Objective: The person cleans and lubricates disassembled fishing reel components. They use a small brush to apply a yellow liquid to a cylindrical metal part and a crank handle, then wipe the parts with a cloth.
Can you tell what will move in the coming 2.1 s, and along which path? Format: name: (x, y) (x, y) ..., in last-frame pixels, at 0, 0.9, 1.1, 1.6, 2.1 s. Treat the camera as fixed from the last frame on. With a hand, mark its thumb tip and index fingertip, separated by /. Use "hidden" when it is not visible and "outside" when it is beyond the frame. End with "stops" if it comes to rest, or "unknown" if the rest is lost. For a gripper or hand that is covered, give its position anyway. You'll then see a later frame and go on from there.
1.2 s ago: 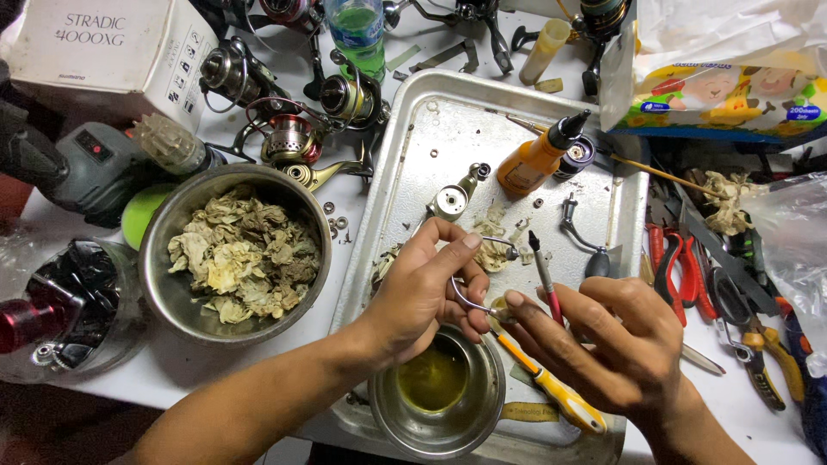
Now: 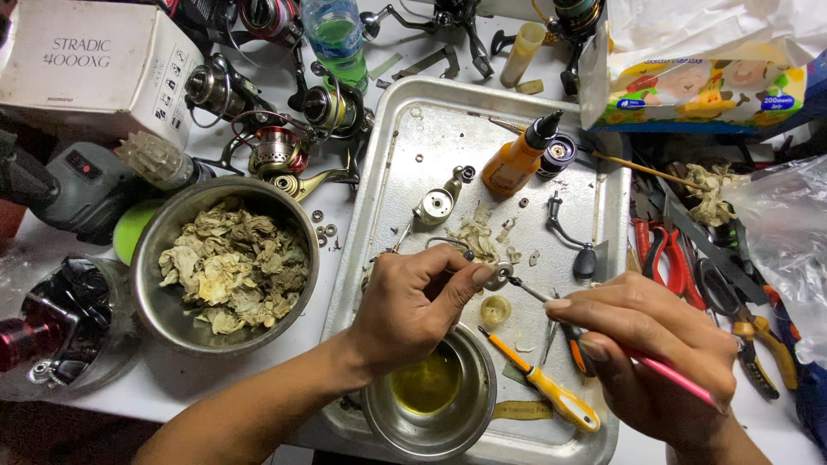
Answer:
small pink-handled brush: (620, 346) (571, 358) (565, 361) (555, 351) (562, 356)
right hand: (595, 341)/(565, 308) (535, 343)/(536, 311) (526, 349)/(532, 318) (528, 333)/(528, 312) (531, 335)/(527, 317)

